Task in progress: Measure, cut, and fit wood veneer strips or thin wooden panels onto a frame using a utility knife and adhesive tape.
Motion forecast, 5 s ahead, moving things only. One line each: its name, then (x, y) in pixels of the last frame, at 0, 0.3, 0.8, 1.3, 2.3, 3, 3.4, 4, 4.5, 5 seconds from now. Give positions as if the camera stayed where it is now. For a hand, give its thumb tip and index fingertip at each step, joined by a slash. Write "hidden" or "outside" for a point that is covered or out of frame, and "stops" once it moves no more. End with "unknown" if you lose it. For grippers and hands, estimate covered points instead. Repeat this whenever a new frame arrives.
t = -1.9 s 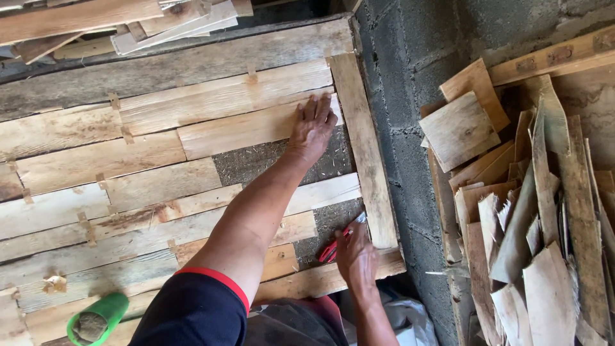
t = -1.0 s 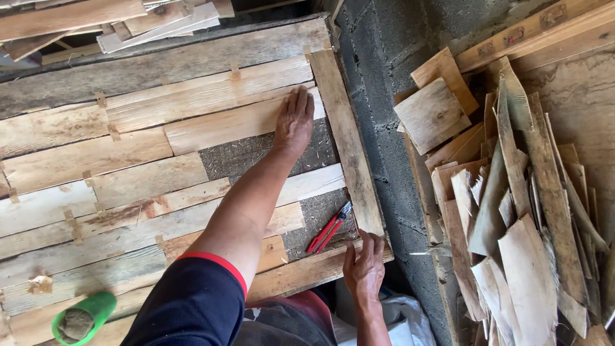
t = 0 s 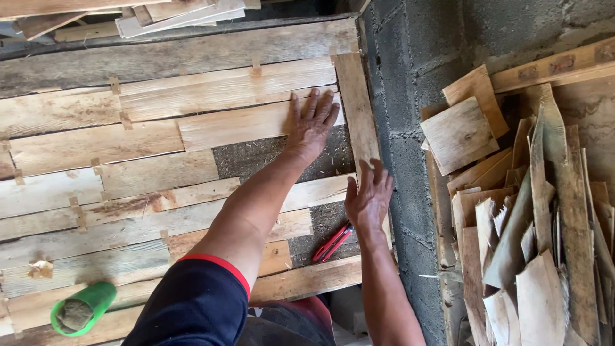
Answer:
pale wood veneer strip: (258, 122) (258, 122) (257, 124) (258, 125) (261, 132) (268, 134) (271, 133) stops
left hand: (318, 126)/(339, 103) (320, 125)/(339, 101) (317, 126)/(337, 102) (315, 123)/(336, 102) (295, 134)/(299, 110) (248, 150)/(228, 124) (250, 150)/(230, 125) (220, 163)/(189, 149) (216, 158)/(193, 145) (211, 153)/(195, 142)
right hand: (351, 178)/(362, 160) (346, 148)/(351, 123) (342, 140)/(343, 115) (341, 143)/(346, 115) (341, 133)/(333, 95) (336, 140)/(327, 99) (328, 138)/(329, 101) stops

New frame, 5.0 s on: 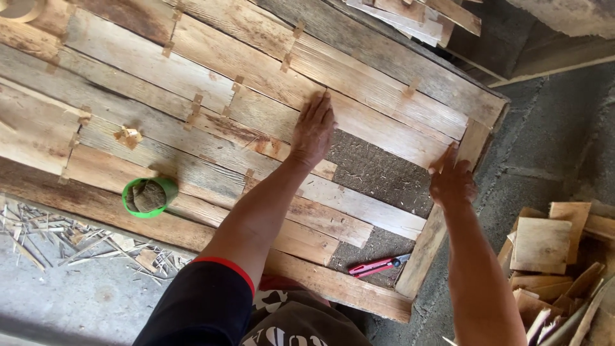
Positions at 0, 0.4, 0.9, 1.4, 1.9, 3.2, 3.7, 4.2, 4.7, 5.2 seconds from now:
left hand: (336, 118)/(329, 99) (327, 125)/(341, 100) (335, 115)/(357, 92) (367, 124)/(370, 94) (370, 122)/(372, 91) (171, 247)/(168, 243) (139, 146)/(132, 143) (132, 137)/(136, 139) (119, 145)/(119, 142) (112, 155)/(114, 151)
right hand: (432, 168)/(459, 144) (434, 169)/(463, 144) (435, 173)/(464, 146) (439, 175)/(469, 151) (396, 258)/(417, 248) (273, 253)/(279, 256) (184, 268)/(187, 263) (184, 268)/(187, 262) (169, 257)/(172, 249) (138, 220)/(138, 214)

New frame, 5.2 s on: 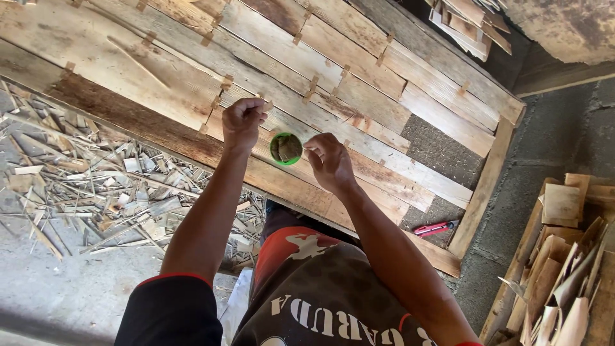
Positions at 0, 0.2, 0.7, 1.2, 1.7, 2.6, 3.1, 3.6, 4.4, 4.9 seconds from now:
small piece of brown tape: (264, 108) (274, 112) (281, 124) (292, 145) (295, 147) (298, 144) (289, 142) (299, 145) (454, 155) (473, 130)
left hand: (261, 105)/(263, 102) (267, 110)/(269, 106) (277, 123)/(277, 120) (291, 147)/(269, 138) (293, 140)/(267, 135) (292, 141)/(280, 129) (289, 140)/(277, 129) (295, 143)/(282, 132) (436, 147)/(438, 134) (452, 134)/(461, 110)
right hand: (308, 151)/(306, 147) (301, 130)/(293, 119) (286, 123)/(287, 123) (296, 143)/(302, 138) (303, 145)/(311, 138) (306, 142)/(315, 134) (307, 170)/(298, 138) (319, 153)/(321, 135) (459, 158)/(456, 157) (481, 131)/(478, 131)

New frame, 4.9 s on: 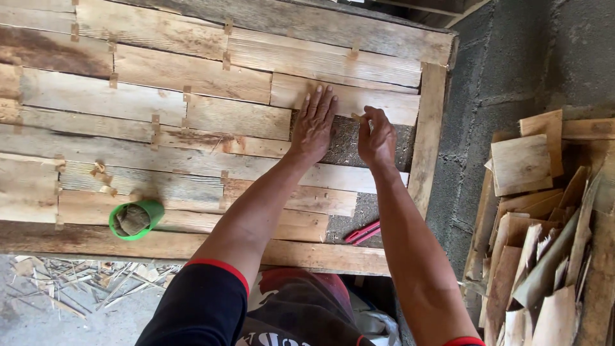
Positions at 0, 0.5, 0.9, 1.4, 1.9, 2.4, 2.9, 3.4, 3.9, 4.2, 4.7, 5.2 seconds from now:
small piece of brown tape: (357, 117) (356, 102) (361, 91) (345, 82) (341, 75) (338, 74) (338, 74) (338, 73) (339, 74) (339, 75) hidden hidden
left hand: (339, 127)/(335, 96) (330, 115)/(335, 91) (323, 110)/(331, 96) (322, 109)/(333, 89) (329, 108)/(335, 72) stops
right hand: (367, 116)/(366, 116) (362, 103)/(361, 103) (367, 99)/(362, 98) (350, 81)/(355, 83) (348, 78)/(351, 82) (347, 79)/(352, 82) (353, 103)/(345, 72) (352, 109)/(347, 71) (354, 113)/(348, 75) (353, 110)/(347, 73) (351, 109)/(344, 72) (350, 107)/(350, 73)

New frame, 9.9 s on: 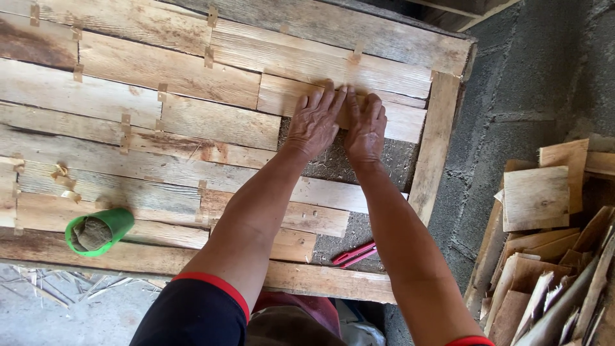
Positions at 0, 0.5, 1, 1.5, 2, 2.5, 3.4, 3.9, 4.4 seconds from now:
small piece of brown tape: hidden hidden hidden hidden hidden outside outside outside (32, 286)
left hand: (333, 126)/(341, 85) (333, 124)/(335, 81) (326, 126)/(328, 101) (236, 280)/(235, 272) (137, 298)/(140, 299) (90, 302)/(96, 301) (73, 302)/(82, 298) (44, 278)/(61, 273) (60, 267)/(67, 263)
right hand: (355, 122)/(353, 86) (358, 115)/(359, 88) (368, 119)/(371, 86) (341, 160)/(334, 138) (200, 231)/(198, 224) (80, 226)/(68, 222) (30, 192)/(29, 192) (11, 305)/(2, 306) (65, 270)/(69, 263)

